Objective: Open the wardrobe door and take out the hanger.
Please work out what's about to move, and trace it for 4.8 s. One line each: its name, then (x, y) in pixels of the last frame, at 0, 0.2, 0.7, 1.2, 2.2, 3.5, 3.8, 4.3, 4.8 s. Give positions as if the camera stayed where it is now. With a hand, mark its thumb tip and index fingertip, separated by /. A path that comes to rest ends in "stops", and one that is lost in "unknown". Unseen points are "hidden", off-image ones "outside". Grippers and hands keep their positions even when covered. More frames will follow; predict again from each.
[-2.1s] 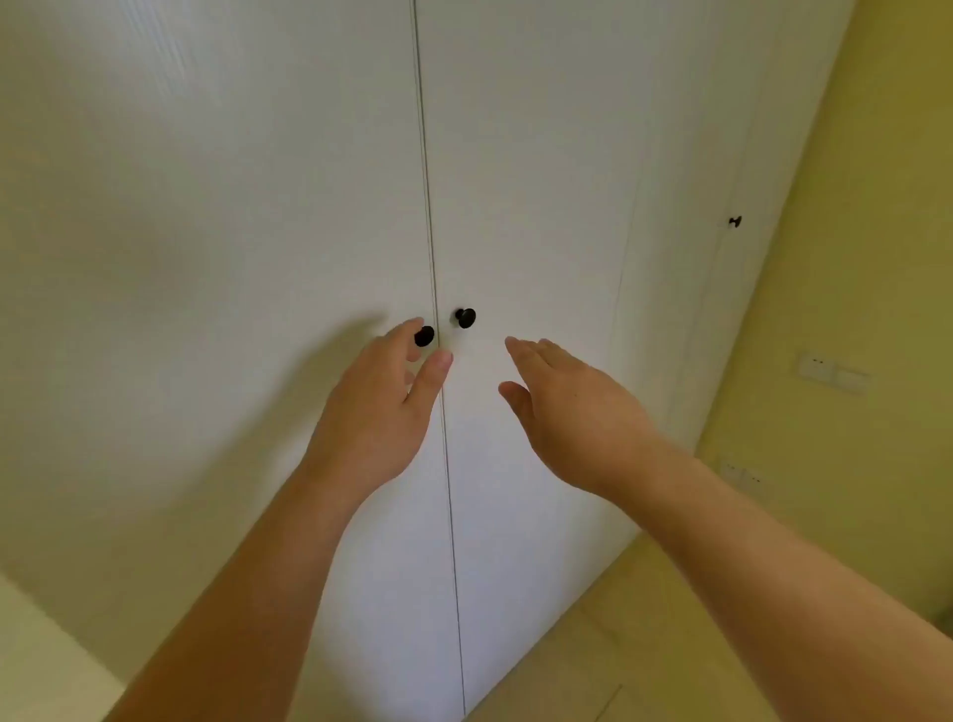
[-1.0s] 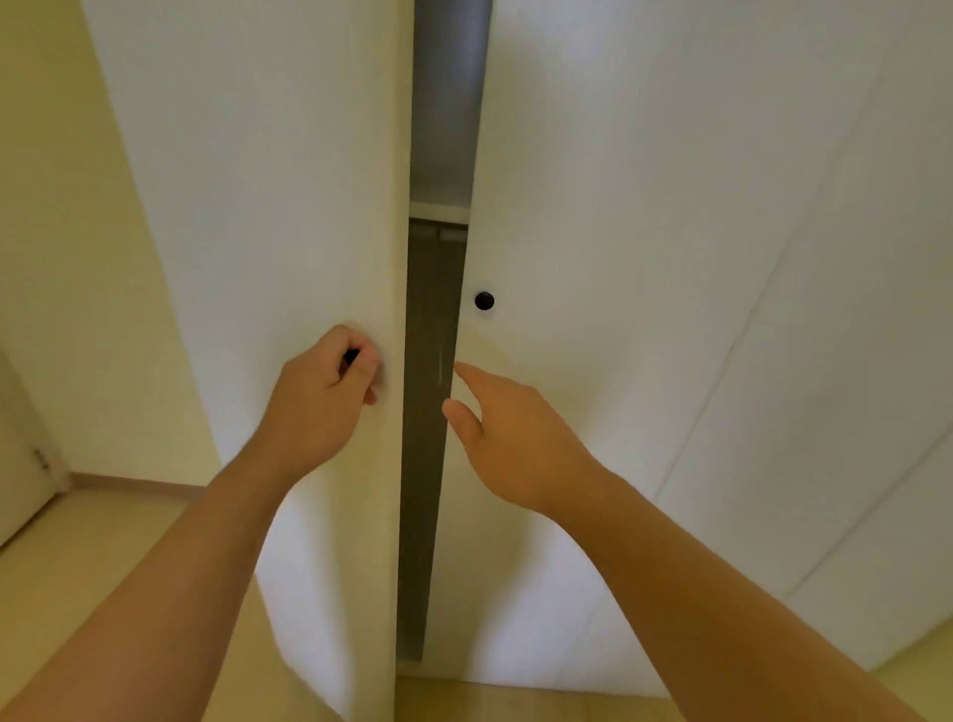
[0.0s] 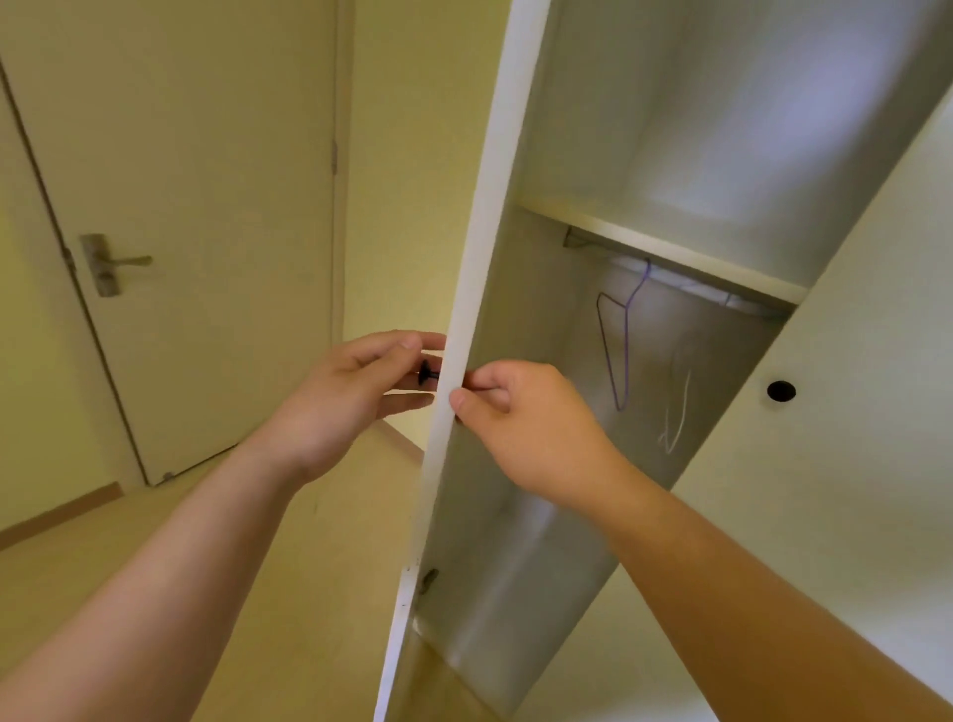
white wardrobe door with black knob: (465, 327) (442, 299) (399, 231) (459, 327) stops
white wardrobe door with black knob: (819, 476) (819, 476) (819, 476) (819, 476) (927, 381) outside outside outside outside
left hand: (417, 340)/(452, 344) (338, 339)/(377, 323) (241, 311)/(258, 293) (345, 323)/(361, 329) (766, 307)/(812, 356) outside outside outside outside
right hand: (453, 389)/(456, 413) (390, 374)/(388, 394) (292, 366)/(285, 297) (403, 343)/(391, 323) (782, 378)/(785, 376) outside outside unknown

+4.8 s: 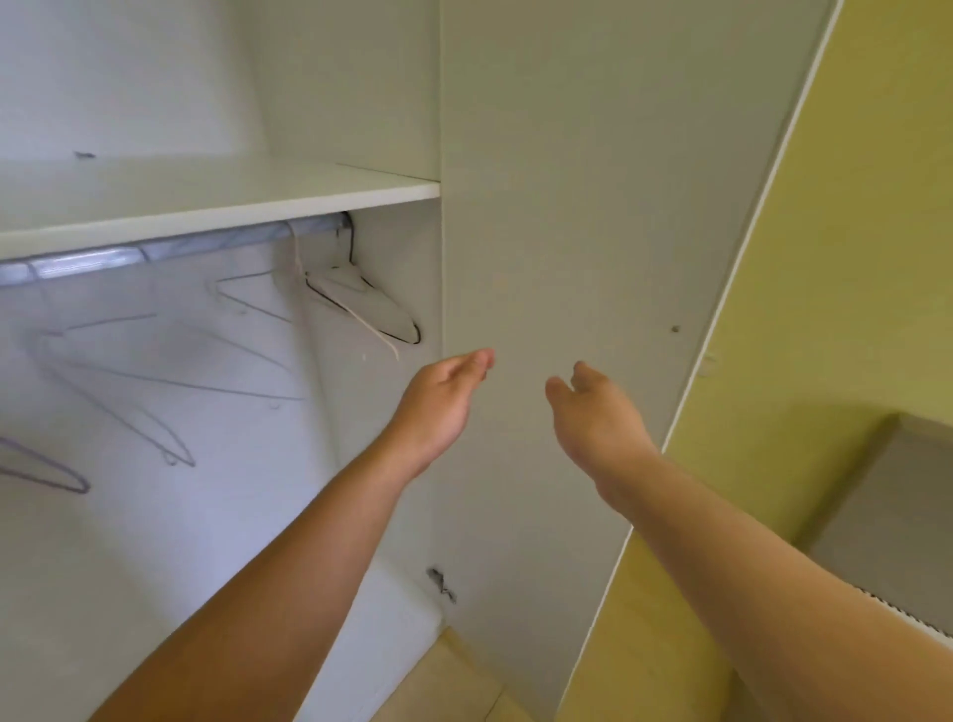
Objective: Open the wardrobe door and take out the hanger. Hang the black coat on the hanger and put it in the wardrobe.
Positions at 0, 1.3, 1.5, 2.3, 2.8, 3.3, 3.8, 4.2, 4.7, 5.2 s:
purple hanger: (37, 466) outside outside outside (402, 585) outside outside outside hidden hidden
left hand: (484, 355)/(494, 357) (24, 428)/(10, 429) (13, 406)/(4, 406) (111, 453)/(105, 465) (365, 489)/(380, 539) outside outside outside unknown
right hand: (560, 374)/(583, 355) (129, 432)/(151, 410) (127, 426)/(148, 402) (127, 489)/(167, 475) (383, 455)/(416, 500) (840, 680)/outside outside unknown

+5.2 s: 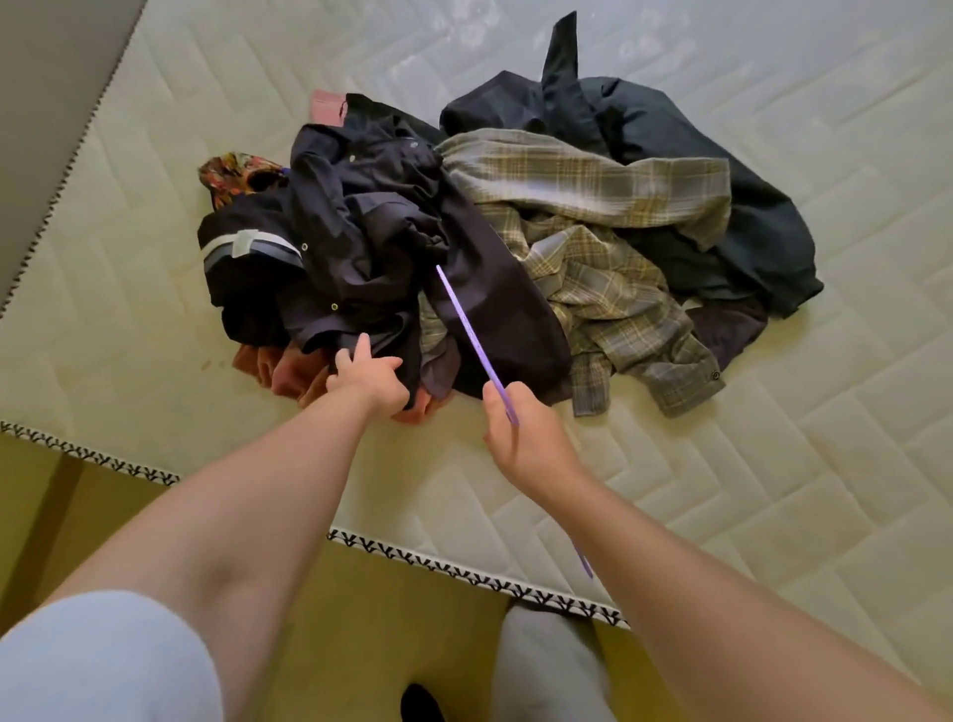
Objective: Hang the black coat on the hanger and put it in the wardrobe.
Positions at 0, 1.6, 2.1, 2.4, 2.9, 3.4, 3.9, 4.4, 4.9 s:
purple hanger: (506, 405) (105, 609) (238, 718) outside (485, 548) (379, 557) hidden hidden outside
black coat with striped sleeves: (380, 260) (321, 443) (381, 479) (372, 498) (365, 506) (336, 539) (209, 499) (74, 502) outside
left hand: (392, 396)/(397, 359) (63, 656)/(187, 672) (164, 663)/(197, 671) outside outside/(171, 667) (73, 708)/(103, 675) outside unknown
right hand: (488, 388)/(503, 422) (91, 632)/(65, 614) outside outside (412, 572)/(457, 525) (330, 553)/(342, 530) unknown

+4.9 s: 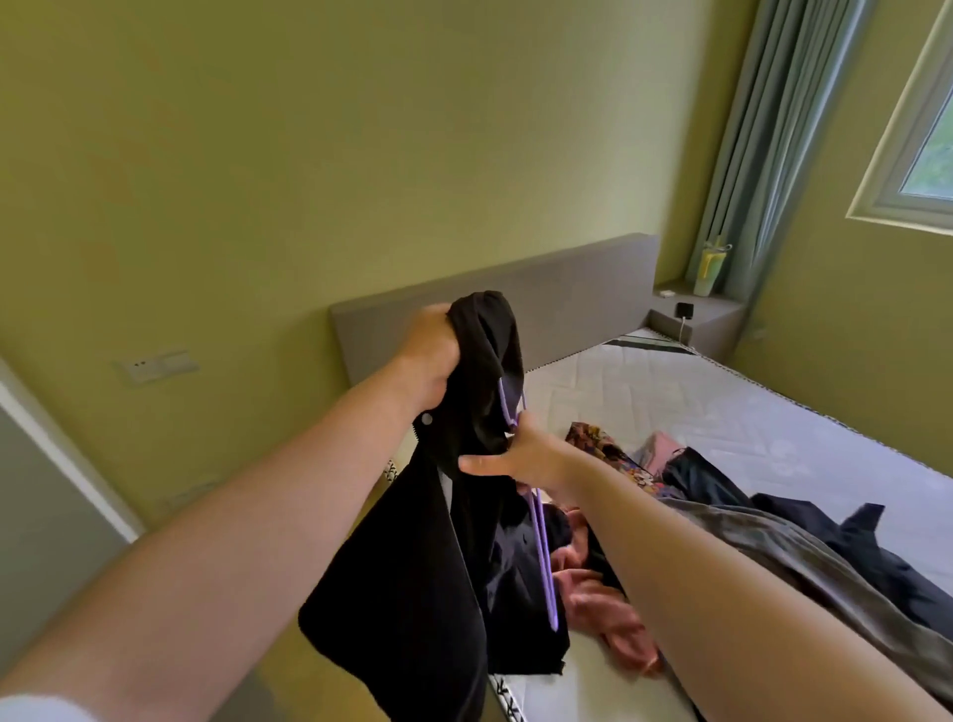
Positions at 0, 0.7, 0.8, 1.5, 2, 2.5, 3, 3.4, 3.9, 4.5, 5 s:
purple hanger: (532, 491) (511, 427) (509, 435) (600, 485) (605, 511) (530, 508) (477, 541) (462, 537) (425, 512) (436, 477) (450, 489)
black coat with striped sleeves: (447, 521) (465, 499) (459, 500) (469, 502) (477, 535) (382, 611) (386, 555) (396, 548) (373, 552) (394, 520) (388, 552)
left hand: (473, 323)/(486, 328) (439, 369)/(427, 389) (448, 384)/(449, 394) (423, 401)/(433, 411) (409, 386)/(419, 379) (380, 437)/(380, 444) (418, 408)/(424, 406) (458, 427)/(473, 418) (457, 445)/(458, 412) (405, 385)/(378, 388) (456, 385)/(391, 415)
right hand: (453, 467)/(493, 438) (437, 343)/(461, 356) (432, 343)/(456, 359) (521, 424)/(556, 419) (536, 438)/(567, 447) (519, 462)/(526, 483) (465, 483)/(457, 470) (456, 435)/(449, 460) (442, 415)/(432, 414) (416, 406)/(428, 400) (461, 476)/(452, 449)

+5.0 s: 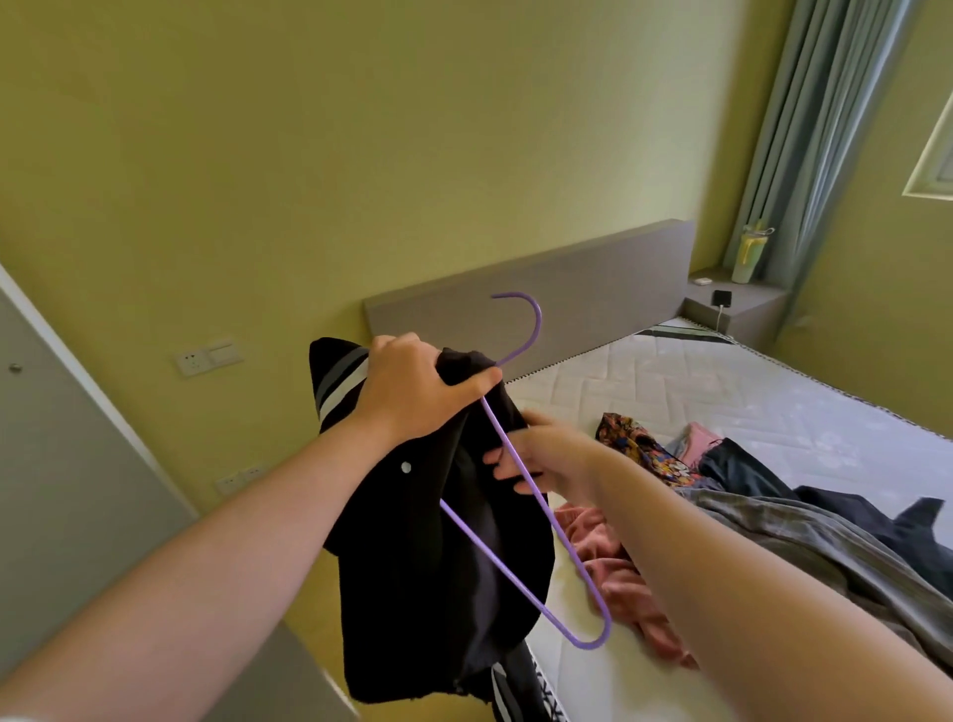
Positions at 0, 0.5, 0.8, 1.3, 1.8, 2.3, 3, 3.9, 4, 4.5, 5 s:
purple hanger: (491, 469) (476, 448) (454, 452) (442, 431) (408, 411) (414, 386) (425, 381) (63, 624) outside hidden hidden
black coat with striped sleeves: (432, 529) (424, 531) (432, 543) (446, 534) (445, 516) (454, 503) (459, 514) outside outside hidden hidden
left hand: (496, 368)/(433, 397) (466, 342)/(442, 352) (443, 351)/(411, 362) (420, 340)/(395, 350) (395, 339)/(364, 366) (398, 329)/(362, 372) (424, 345)/(408, 378) (82, 566)/(97, 589) outside unknown
right hand: (500, 459)/(490, 433) (475, 530)/(528, 484) (540, 521)/(576, 436) (601, 494)/(600, 496) (549, 378)/(556, 382) (519, 334)/(533, 331) (494, 356)/(531, 347) (139, 587)/(240, 557) (10, 703)/(156, 637) unknown

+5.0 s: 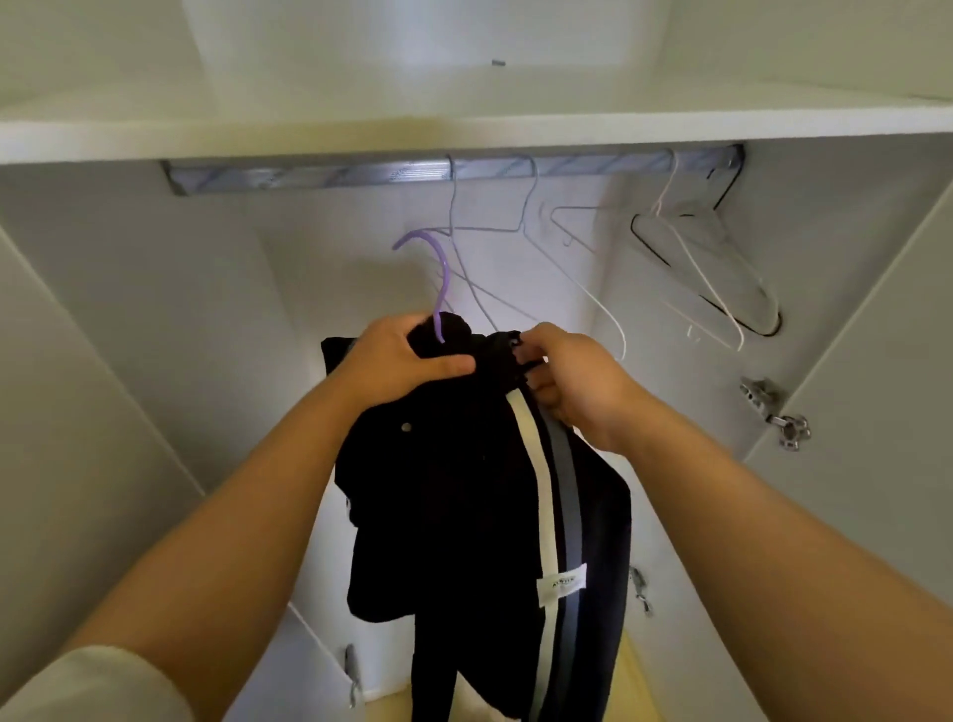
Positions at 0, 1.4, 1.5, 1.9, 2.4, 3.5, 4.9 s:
purple hanger: (442, 357) (465, 306) (474, 306) (507, 307) (517, 309) (520, 268) (524, 240)
black coat with striped sleeves: (479, 514) (501, 390) (507, 391) (550, 365) (570, 367) (537, 349) (518, 326)
pale grey wire hanger: (465, 283) (514, 280) (529, 282) (624, 269) (642, 270) (661, 282) (661, 282)
white wire hanger: (536, 275) (522, 274) (537, 275) (630, 267) (653, 268) (671, 281) (671, 281)
left hand: (478, 363)/(468, 337) (507, 295)/(484, 292) (515, 299)/(490, 295) (547, 307)/(512, 301) (557, 305)/(522, 304) (559, 266)/(543, 262) (513, 292)/(507, 277)
right hand: (521, 340)/(508, 371) (500, 276)/(502, 294) (526, 266)/(522, 288) (624, 274)/(617, 280) (655, 274)/(641, 275) (565, 283)/(581, 287) (581, 306)/(593, 310)

